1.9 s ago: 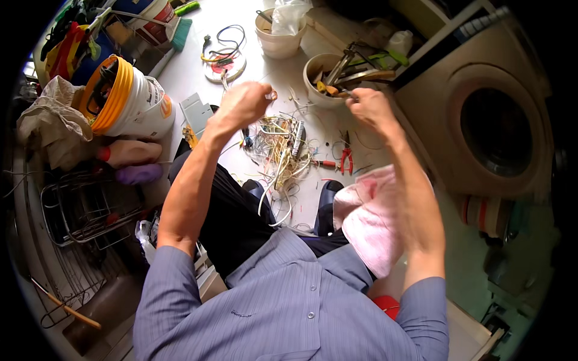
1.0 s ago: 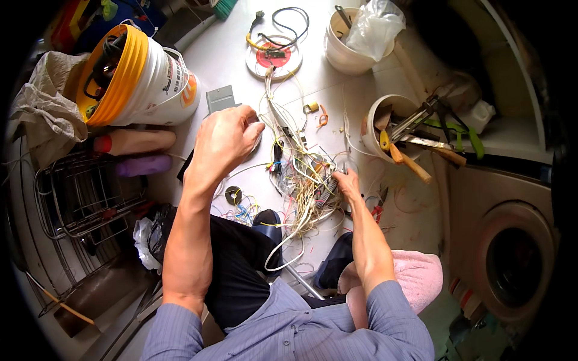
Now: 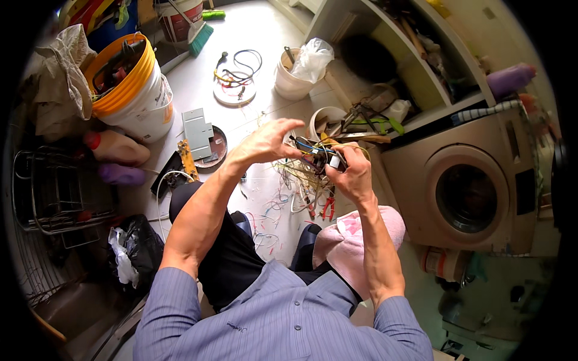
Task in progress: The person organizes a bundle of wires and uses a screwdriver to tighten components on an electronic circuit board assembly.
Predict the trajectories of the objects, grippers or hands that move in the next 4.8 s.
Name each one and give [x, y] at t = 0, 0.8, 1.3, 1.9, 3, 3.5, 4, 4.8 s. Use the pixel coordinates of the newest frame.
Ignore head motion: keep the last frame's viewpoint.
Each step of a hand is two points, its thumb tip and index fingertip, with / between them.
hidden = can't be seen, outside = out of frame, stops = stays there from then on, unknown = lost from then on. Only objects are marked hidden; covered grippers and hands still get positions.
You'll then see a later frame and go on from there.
orange circuit board with grey metal plate: [316, 154] [326, 151] [321, 125] [313, 97] [329, 157] [324, 164] [319, 161] [301, 137]
tangled bundle of wires: [298, 173] [299, 173] [289, 169] [287, 150] [284, 134] stops
metal utility knife: hidden hidden [341, 160] [331, 196] [345, 181] [377, 158] [364, 167] [340, 183]
short blue wire: hidden hidden [336, 128] [335, 107] [341, 189] [343, 196] hidden hidden
left hand: [299, 154]/[302, 123] [306, 138]/[307, 138] [300, 137]/[301, 132] [283, 118]/[282, 111] [316, 157]/[320, 155] [310, 163]/[311, 159] [304, 160]/[304, 159] [291, 130]/[297, 132]
right hand: [332, 163]/[336, 149] [327, 173]/[333, 161] [333, 141]/[333, 141] [322, 199]/[323, 200] [342, 161]/[336, 172] [366, 144]/[364, 147] [360, 145]/[361, 147] [340, 161]/[337, 160]

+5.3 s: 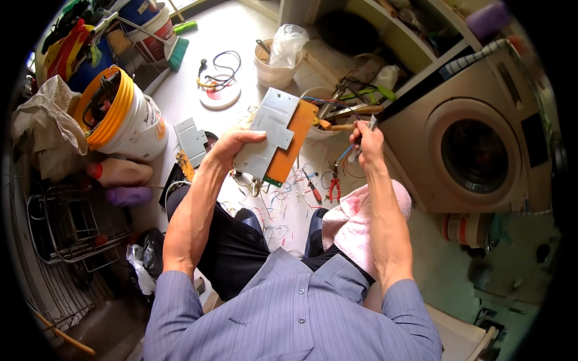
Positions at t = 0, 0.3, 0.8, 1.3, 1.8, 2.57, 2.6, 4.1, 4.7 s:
orange circuit board with grey metal plate: [276, 137] [282, 148] [256, 107] [254, 107] [238, 91] [246, 120] [246, 120] [265, 147] [295, 200]
metal utility knife: [364, 135] [354, 148] [325, 185] [323, 172] [322, 158] [334, 265] [333, 264] [343, 240] hidden
short blue wire: [344, 155] [348, 155] [305, 173] [305, 168] [305, 168] hidden hidden hidden hidden
left hand: [264, 133]/[274, 135] [263, 144]/[272, 145] [241, 104]/[248, 104] [235, 93]/[244, 94] [220, 84]/[227, 81] [233, 114]/[237, 116] [233, 114]/[237, 117] [254, 151]/[258, 146] [287, 210]/[293, 198]
right hand: [358, 121]/[355, 124] [346, 126]/[346, 130] [317, 175]/[315, 178] [293, 222]/[293, 224] [314, 148]/[313, 156] [340, 257]/[338, 259] [335, 259]/[333, 261] [356, 262]/[353, 263] [380, 224]/[381, 208]

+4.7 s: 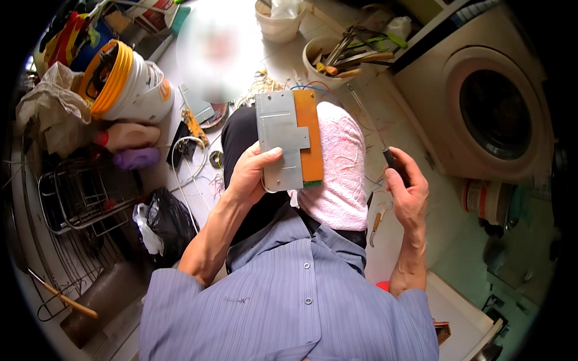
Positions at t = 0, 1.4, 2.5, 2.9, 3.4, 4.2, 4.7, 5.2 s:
orange circuit board with grey metal plate: [290, 140] [288, 170] [288, 176] [289, 176] [290, 175] [290, 172] [288, 160] [296, 157]
long black-handled screwdriver: [387, 152] [345, 127] [301, 143] [299, 153] [298, 135] [304, 109] [361, 158] [370, 169]
left hand: [280, 150]/[289, 139] [274, 144]/[254, 135] [290, 134]/[262, 128] [291, 132]/[263, 131] [289, 129]/[263, 133] [263, 145]/[262, 137] [272, 149]/[269, 140] [280, 156]/[275, 139]
right hand: [389, 173]/[390, 154] [357, 143]/[386, 119] [312, 171]/[344, 149] [310, 185]/[335, 172] [311, 149]/[330, 128] [322, 101]/[331, 93] [378, 178]/[378, 159] [384, 187]/[384, 168]

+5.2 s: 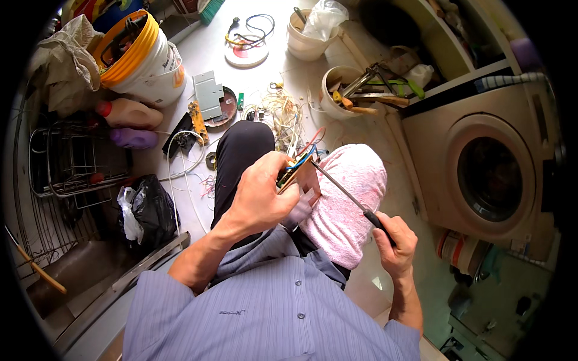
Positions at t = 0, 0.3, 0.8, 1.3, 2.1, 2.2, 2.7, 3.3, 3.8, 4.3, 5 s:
orange circuit board with grey metal plate: [301, 185] [299, 184] [296, 179] [289, 183] [288, 184] [288, 184] [288, 182] [288, 176] stops
long black-handled screwdriver: [367, 212] [358, 207] [364, 204] [364, 190] [359, 177] [361, 171] [358, 181] [332, 166] [381, 187] [378, 183] [373, 178]
left hand: [289, 184]/[289, 166] [292, 180]/[290, 162] [302, 182]/[295, 169] [300, 118]/[312, 139] [323, 124]/[324, 153] [322, 122]/[324, 150] [317, 119]/[320, 145] [362, 192]/[365, 182] [363, 186]/[362, 183] [367, 185]/[367, 181] [364, 183]/[365, 176]
right hand: [375, 230]/[379, 214] [365, 224]/[370, 209] [374, 218]/[374, 201] [377, 199]/[370, 187] [368, 182]/[374, 173] [369, 175]/[376, 165] [384, 161]/[375, 180] [382, 166]/[383, 163] [379, 195]/[381, 199] [378, 191]/[379, 186] [382, 181]/[383, 180]

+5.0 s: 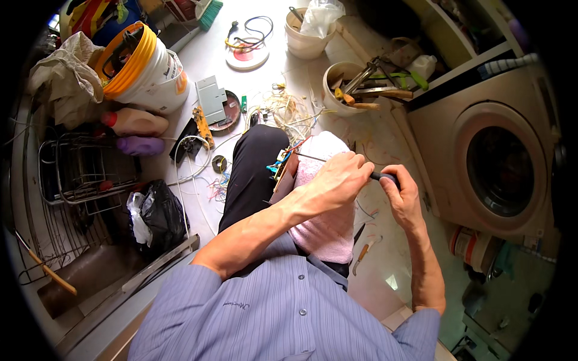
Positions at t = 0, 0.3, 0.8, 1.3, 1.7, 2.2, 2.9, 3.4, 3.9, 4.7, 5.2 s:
long black-handled screwdriver: [374, 175] [372, 178] [369, 178] [364, 182] [365, 178] [369, 177] [363, 174] stops
left hand: [364, 181]/[365, 173] [366, 183]/[367, 174] [361, 184]/[362, 175] [358, 185]/[360, 176] [361, 181]/[358, 175] [359, 180]/[359, 173] [359, 178]/[358, 170] [353, 180]/[356, 172] [354, 179]/[356, 172] [348, 177]/[349, 173] [347, 170]/[349, 157]
right hand: [383, 178]/[385, 176] [386, 176]/[382, 180] [385, 178]/[386, 169] [377, 177]/[379, 169] [384, 174]/[380, 174] [391, 172]/[388, 165] [385, 171]/[382, 169] [386, 175]/[386, 165] [392, 170]/[388, 162] [381, 177]/[383, 163] [388, 177]/[395, 162]

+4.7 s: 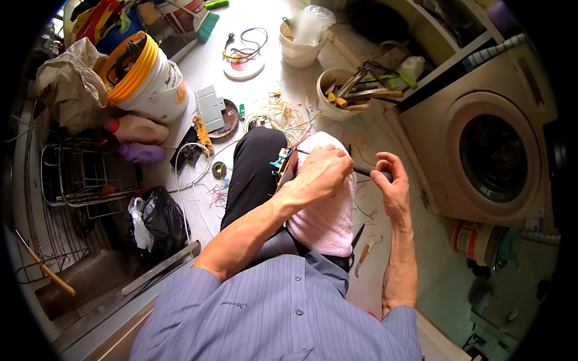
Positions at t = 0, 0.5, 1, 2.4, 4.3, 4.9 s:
left hand: [344, 172]/[345, 168] [342, 161]/[343, 149] [290, 153]/[295, 148] [285, 154]/[293, 153] [294, 150]/[296, 157] [293, 150]/[291, 159]
right hand: [376, 170]/[377, 156] [383, 169]/[388, 154] [386, 163]/[381, 159] [397, 168]/[382, 174] [389, 174]/[384, 171] [387, 175]/[388, 165]

